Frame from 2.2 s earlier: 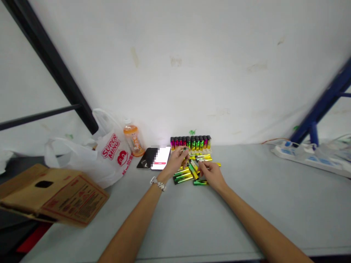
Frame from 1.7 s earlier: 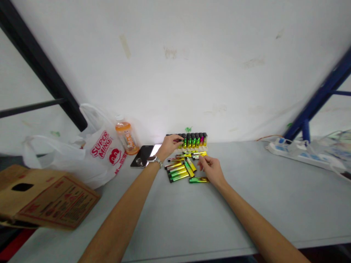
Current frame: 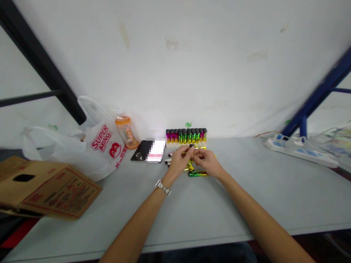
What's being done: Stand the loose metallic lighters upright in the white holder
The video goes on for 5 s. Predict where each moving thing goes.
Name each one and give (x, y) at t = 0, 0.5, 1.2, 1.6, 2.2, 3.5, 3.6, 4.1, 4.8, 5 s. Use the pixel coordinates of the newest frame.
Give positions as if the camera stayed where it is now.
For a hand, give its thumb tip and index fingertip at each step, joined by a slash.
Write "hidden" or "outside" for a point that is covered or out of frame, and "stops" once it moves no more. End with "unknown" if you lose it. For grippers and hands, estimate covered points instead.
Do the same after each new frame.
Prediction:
silver-gold metallic lighter: (194, 150) (186, 151) (184, 155) (183, 153) (174, 138) stops
green-gold metallic lighter: (190, 167) (190, 167) (190, 167) (190, 167) (190, 167) (187, 162) (187, 159) (201, 148) (196, 154) (196, 154)
left hand: (193, 148)/(193, 152) (184, 143)/(191, 154) (183, 144)/(188, 161) (179, 143)/(186, 157) (177, 137)/(177, 134) (172, 144)/(174, 133) (172, 145)/(176, 138) (184, 155)/(185, 154) (190, 160)/(191, 161) (189, 160)/(192, 161)
right hand: (191, 157)/(192, 159) (199, 151)/(198, 160) (195, 154)/(194, 164) (194, 155)/(194, 164) (193, 155)/(193, 164) (187, 163)/(191, 164) (188, 163)/(192, 163) (195, 150)/(197, 151) (197, 152)/(199, 161) (196, 154)/(197, 161)

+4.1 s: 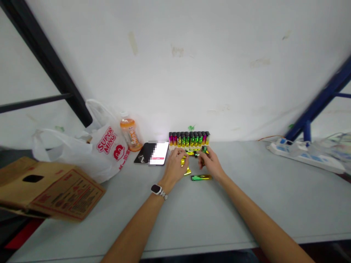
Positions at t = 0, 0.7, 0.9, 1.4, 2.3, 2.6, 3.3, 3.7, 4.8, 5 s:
green-gold metallic lighter: (205, 151) (199, 156) (199, 157) (200, 156) (209, 145) (204, 139) stops
silver-gold metallic lighter: (215, 160) (215, 160) (215, 160) (215, 160) (215, 160) (215, 160) (215, 160) (214, 160) (201, 157) (203, 157)
left hand: (187, 157)/(189, 157) (193, 163)/(195, 164) (193, 163)/(195, 164) (194, 165)/(196, 164) (196, 166)/(198, 168) (196, 166)/(198, 168) (196, 166)/(197, 169) (196, 166)/(198, 168) (192, 159)/(193, 163) (192, 159)/(193, 164)
right hand: (199, 153)/(200, 153) (201, 155)/(203, 164) (199, 157)/(200, 164) (199, 157)/(200, 165) (205, 145)/(204, 144) (206, 139)/(205, 136) (207, 143)/(205, 134) (207, 162)/(208, 159) (196, 152)/(202, 165) (197, 153)/(203, 165)

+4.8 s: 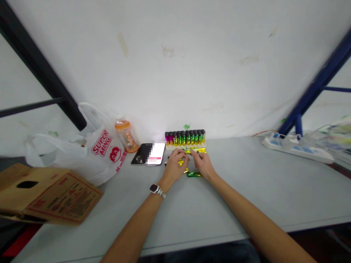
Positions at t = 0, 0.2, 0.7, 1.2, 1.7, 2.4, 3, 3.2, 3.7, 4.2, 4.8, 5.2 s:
silver-gold metallic lighter: (194, 154) (196, 154) (195, 155) (193, 155) (190, 155) (168, 141) stops
silver-gold metallic lighter: hidden hidden hidden hidden hidden (174, 157) (174, 157) (174, 157) (174, 157) (173, 155) (184, 155) (176, 154)
left hand: (187, 157)/(189, 161) (187, 158)/(188, 162) (188, 159)/(189, 162) (188, 159)/(189, 162) (189, 161)/(190, 158) (171, 140)/(171, 137) (172, 139)/(172, 137) (171, 139)/(172, 137) (163, 145)/(169, 135) (164, 154)/(169, 149) (183, 151)/(183, 154) (182, 151)/(182, 156)
right hand: (191, 151)/(197, 163) (192, 152)/(198, 163) (192, 156)/(194, 162) (191, 155)/(195, 162) (187, 157)/(191, 160) (188, 152)/(189, 149) (187, 156)/(188, 152) (187, 156)/(188, 152) (185, 159)/(183, 159) (181, 160)/(180, 158) (186, 163)/(187, 164) (192, 155)/(193, 161)

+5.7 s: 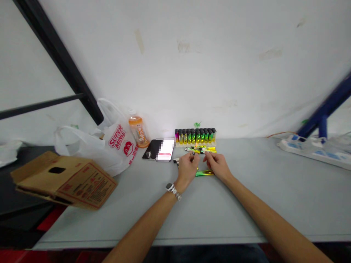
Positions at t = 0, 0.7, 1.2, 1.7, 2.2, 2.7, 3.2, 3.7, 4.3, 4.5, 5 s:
silver-gold metallic lighter: (192, 156) (192, 156) (192, 157) (190, 156) (180, 137) (176, 137) stops
silver-gold metallic lighter: hidden hidden hidden hidden (191, 150) (191, 150) (187, 149) (193, 151) (211, 142) (213, 146) (211, 152)
right hand: (205, 152)/(204, 163) (204, 153)/(203, 164) (203, 154)/(202, 159) (193, 160)/(186, 155) (179, 134)/(180, 131) (175, 136)/(175, 136) (183, 147)/(180, 139) (197, 153)/(196, 150) (210, 148)/(211, 149) (213, 150)/(212, 150) (209, 148)/(213, 160)

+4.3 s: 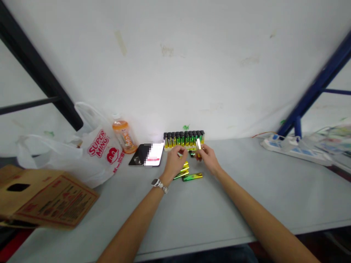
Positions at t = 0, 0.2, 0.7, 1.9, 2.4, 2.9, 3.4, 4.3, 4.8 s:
silver-gold metallic lighter: (199, 145) (200, 149) (199, 156) (197, 156) (210, 146) (205, 138) stops
left hand: (186, 151)/(187, 154) (188, 158)/(188, 161) (187, 159)/(187, 162) (188, 160)/(187, 163) (190, 161)/(189, 165) (189, 161)/(189, 165) (189, 161)/(189, 165) (189, 157)/(190, 166) (185, 155)/(189, 164)
right hand: (197, 151)/(199, 152) (200, 154)/(200, 153) (196, 151)/(201, 163) (195, 153)/(198, 162) (206, 146)/(205, 143) (205, 137)/(205, 136) (205, 138)/(205, 136) (203, 155)/(198, 149) (191, 153)/(194, 154)

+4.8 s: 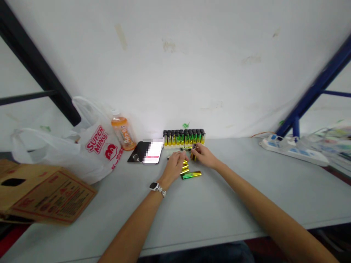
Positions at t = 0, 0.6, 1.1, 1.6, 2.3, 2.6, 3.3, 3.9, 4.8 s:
silver-gold metallic lighter: (195, 152) (199, 155) (199, 156) (200, 157) (200, 155) (203, 153) (205, 138) stops
right hand: (191, 150)/(193, 152) (199, 145)/(195, 158) (200, 148)/(197, 159) (201, 148)/(200, 161) (199, 146)/(192, 153) (199, 148)/(199, 149) (204, 138)/(203, 136) (205, 141)/(202, 133) (191, 155)/(193, 154)

